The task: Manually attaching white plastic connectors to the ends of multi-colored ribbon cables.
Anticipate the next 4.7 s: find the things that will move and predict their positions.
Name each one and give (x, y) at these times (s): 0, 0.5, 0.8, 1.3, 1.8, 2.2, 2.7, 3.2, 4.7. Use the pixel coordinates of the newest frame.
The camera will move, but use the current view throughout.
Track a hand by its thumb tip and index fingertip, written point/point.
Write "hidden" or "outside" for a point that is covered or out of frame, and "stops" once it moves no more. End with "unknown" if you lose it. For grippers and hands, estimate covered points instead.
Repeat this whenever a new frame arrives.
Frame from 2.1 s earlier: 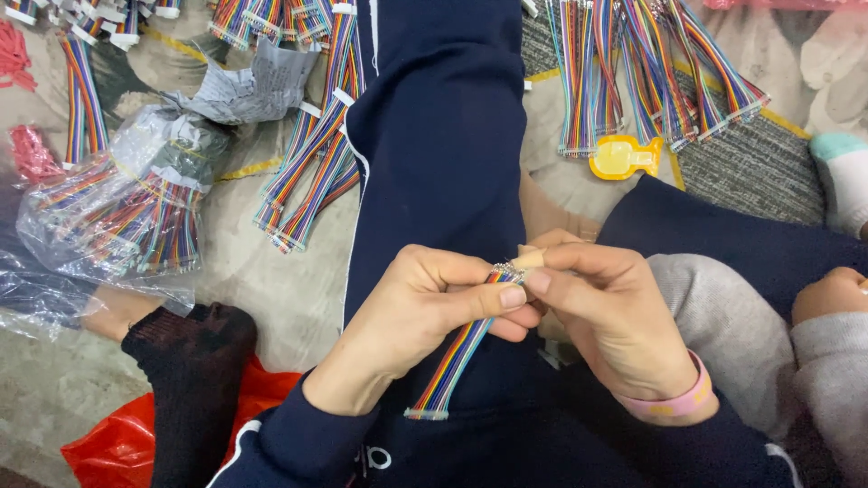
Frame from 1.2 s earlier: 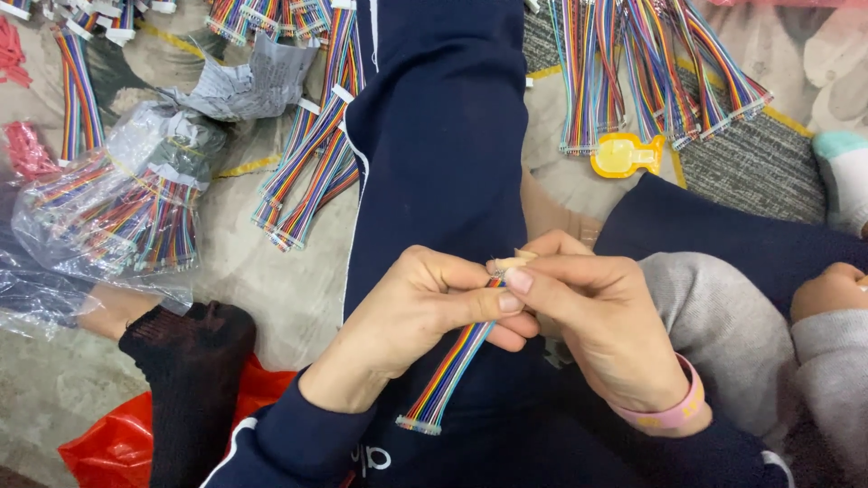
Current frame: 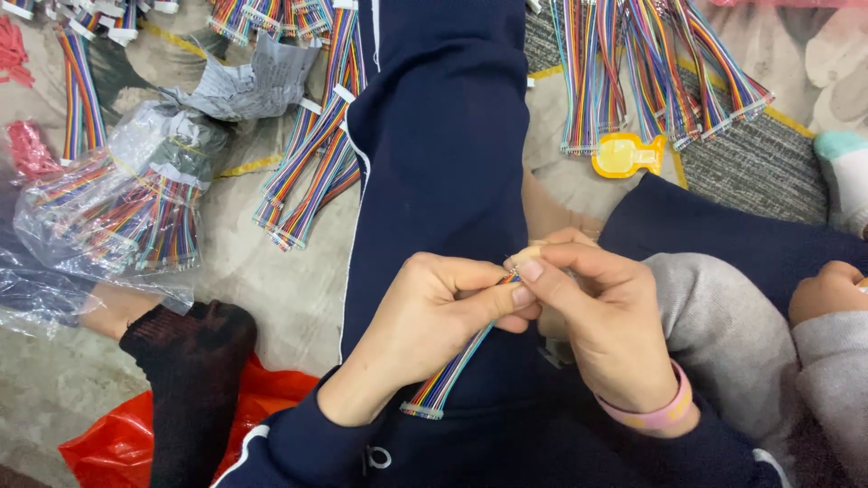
rainbow ribbon cable: (468, 346) (468, 343) (466, 348) (466, 349) (484, 336) (485, 330) (471, 320) (443, 334) (433, 330)
white plastic connector: hidden hidden hidden hidden hidden hidden (547, 286) (516, 270) (516, 294)
white plastic connector: hidden hidden hidden hidden hidden hidden (552, 278) (538, 300) hidden
left hand: (525, 298)/(536, 300) (522, 299)/(535, 304) (519, 300)/(534, 308) (519, 299)/(532, 310) (535, 294)/(551, 300) (528, 294)/(543, 292) (509, 286)/(525, 285) (489, 312)/(503, 310) (488, 317)/(503, 315)
right hand: (531, 275)/(516, 269) (525, 275)/(507, 244) (526, 284)/(509, 279) (523, 279)/(499, 276) (548, 263)/(535, 265) (540, 257)/(508, 254) (566, 249)/(505, 247) (536, 274)/(516, 216) (518, 314)/(500, 300)

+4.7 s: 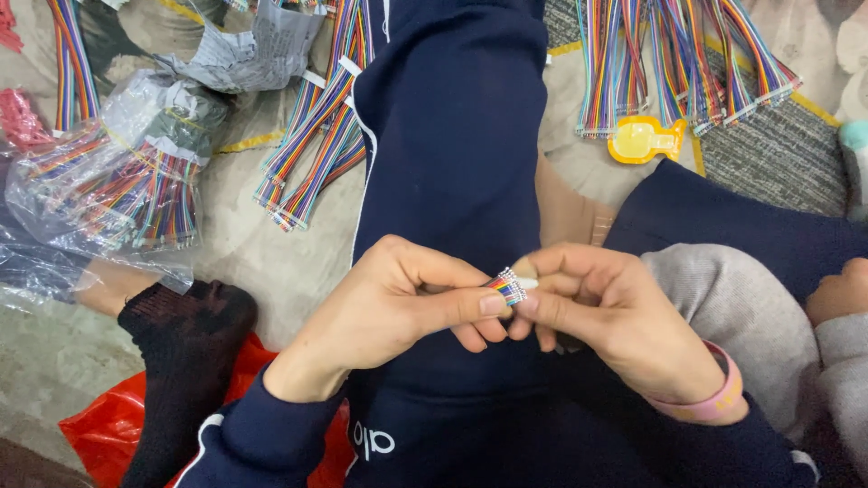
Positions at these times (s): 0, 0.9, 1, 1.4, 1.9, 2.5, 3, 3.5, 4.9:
rainbow ribbon cable: (437, 319) (428, 337) (428, 336) (428, 333) (435, 329) stops
white plastic connector: (523, 283) (529, 297) (525, 300) (522, 300) (517, 295) (516, 298) (518, 298) (513, 295) (509, 298)
left hand: (495, 306)/(510, 305) (492, 327)/(500, 336) (490, 325)/(499, 334) (493, 320)/(496, 334) (492, 316)/(487, 333) (490, 317)/(489, 334) (491, 314)/(492, 333) (488, 310)/(485, 332) (492, 318)/(481, 340)
right hand: (526, 304)/(507, 289) (543, 304)/(512, 284) (541, 308)/(509, 286) (538, 307)/(507, 291) (530, 301)/(506, 283) (533, 307)/(512, 285) (533, 304)/(511, 287) (527, 306)/(511, 286) (524, 299)/(501, 292)

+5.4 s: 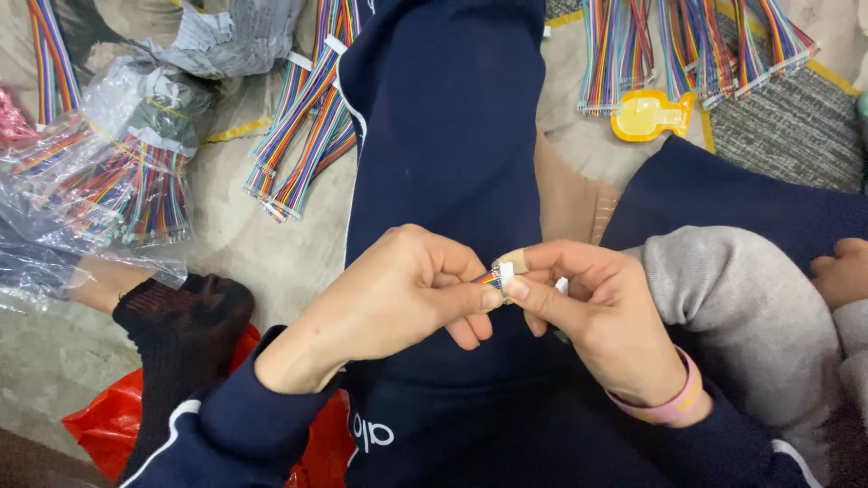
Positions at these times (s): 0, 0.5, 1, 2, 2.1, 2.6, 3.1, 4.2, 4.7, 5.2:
rainbow ribbon cable: (427, 312) (425, 311) (440, 308) (440, 301) (437, 302) (443, 299) (412, 284) (437, 294) (419, 278) (450, 292)
white plastic connector: (507, 278) (503, 285) (512, 283) (517, 282) (517, 283) (524, 280) (527, 273) (533, 275) (543, 261) (553, 265)
white plastic connector: (562, 286) (561, 287) (553, 277) (560, 280) (559, 280) (565, 276) (561, 277) (560, 272) (569, 266) (567, 267)
left hand: (492, 299)/(488, 321) (477, 297)/(475, 324) (472, 269)/(477, 296) (475, 288)/(457, 320) (476, 285)/(455, 320) (495, 288)/(483, 324) (497, 279)/(474, 307) (491, 287)/(464, 311) (498, 268)/(479, 279) (501, 274)/(488, 293)
right hand: (516, 293)/(503, 274) (514, 299)/(499, 282) (523, 285)/(503, 272) (521, 291)/(508, 279) (521, 291)/(509, 280) (532, 284)/(519, 275) (526, 283)/(514, 269) (535, 282)/(514, 271) (540, 272)/(524, 255) (543, 274)/(520, 262)

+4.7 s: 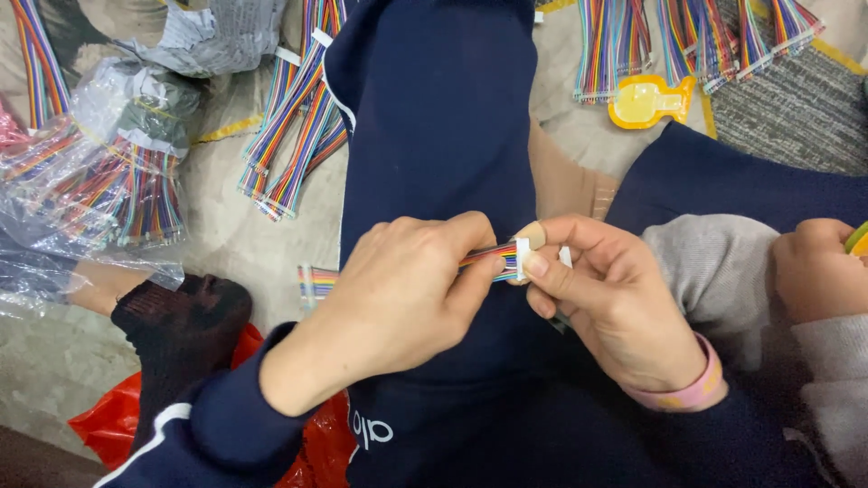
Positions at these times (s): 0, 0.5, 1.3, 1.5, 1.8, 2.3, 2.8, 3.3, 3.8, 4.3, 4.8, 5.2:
rainbow ribbon cable: (414, 274) (445, 287) (439, 275) (316, 153) outside stops
white plastic connector: (522, 259) (532, 263) (513, 241) (310, 30) hidden hidden hidden hidden hidden hidden hidden hidden
rainbow ribbon cable: hidden hidden hidden hidden outside outside (670, 85) (484, 161) (484, 162) (455, 195) (435, 246) (465, 339)
white plastic connector: (564, 258) (563, 259) hidden hidden hidden hidden hidden hidden hidden hidden (526, 339) hidden
left hand: (490, 262)/(471, 274) (493, 268)/(480, 289) (488, 247)/(484, 277) (308, 74)/(329, 83) outside (640, 72)/(643, 65) (572, 216)/(587, 191) (516, 246)/(553, 250) (516, 249)/(558, 238) (427, 136)/(472, 134) (417, 144)/(469, 140) (543, 278)/(565, 284)
right hand: (534, 264)/(518, 247) (537, 267)/(514, 255) (540, 257)/(515, 246) (576, 218)/(556, 228) (563, 216)/(558, 242) (581, 213)/(548, 211) (593, 207)/(538, 188) (539, 287)/(516, 313) (525, 278)/(510, 298) (502, 307)/(479, 306) (473, 351)/(445, 349) (563, 250)/(534, 237)

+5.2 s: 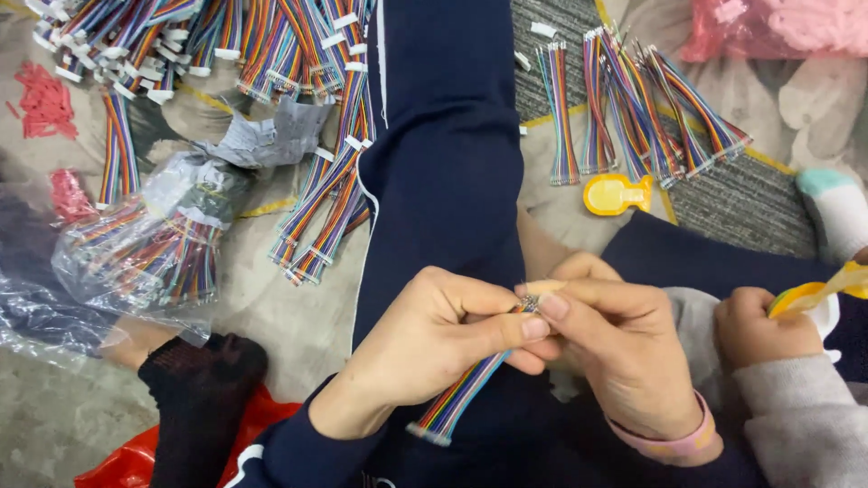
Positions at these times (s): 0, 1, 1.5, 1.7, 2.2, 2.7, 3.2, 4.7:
rainbow ribbon cable: (475, 375) (469, 374) (474, 374) (471, 376) (469, 381) (468, 378) (473, 378) (437, 355)
left hand: (535, 328)/(553, 334) (529, 329)/(538, 334) (530, 334)/(545, 337) (529, 335)/(543, 336) (523, 333)/(538, 336) (524, 334)/(537, 338) (528, 336)/(539, 342) (489, 343)/(505, 342)
right hand: (550, 307)/(526, 296) (539, 310)/(524, 304) (543, 312)/(533, 309) (540, 315)/(529, 311) (540, 313)/(513, 306) (529, 319)/(515, 310) (522, 314)/(516, 305) (522, 337)/(509, 320)

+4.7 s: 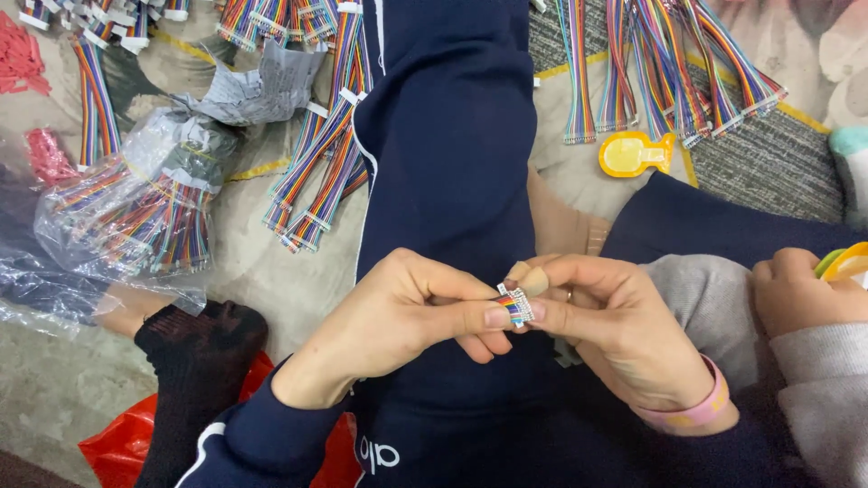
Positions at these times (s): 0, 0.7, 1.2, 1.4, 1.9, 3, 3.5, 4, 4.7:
white plastic connector: (507, 293) (514, 311) (526, 306) (525, 306) (521, 307) (513, 307) (511, 309) (516, 305) (518, 296)
left hand: (498, 319)/(514, 318) (497, 334)/(508, 345) (491, 322)/(499, 330) (493, 322)/(499, 334) (492, 321)/(496, 336) (491, 325)/(490, 341) (488, 320)/(489, 337) (493, 314)/(489, 339) (499, 312)/(499, 331)
right hand: (533, 313)/(519, 294) (530, 331)/(505, 309) (540, 318)/(514, 290) (543, 315)/(515, 284) (539, 318)/(513, 285) (528, 319)/(506, 286) (524, 325)/(508, 292) (529, 319)/(509, 289) (527, 309)/(512, 283)

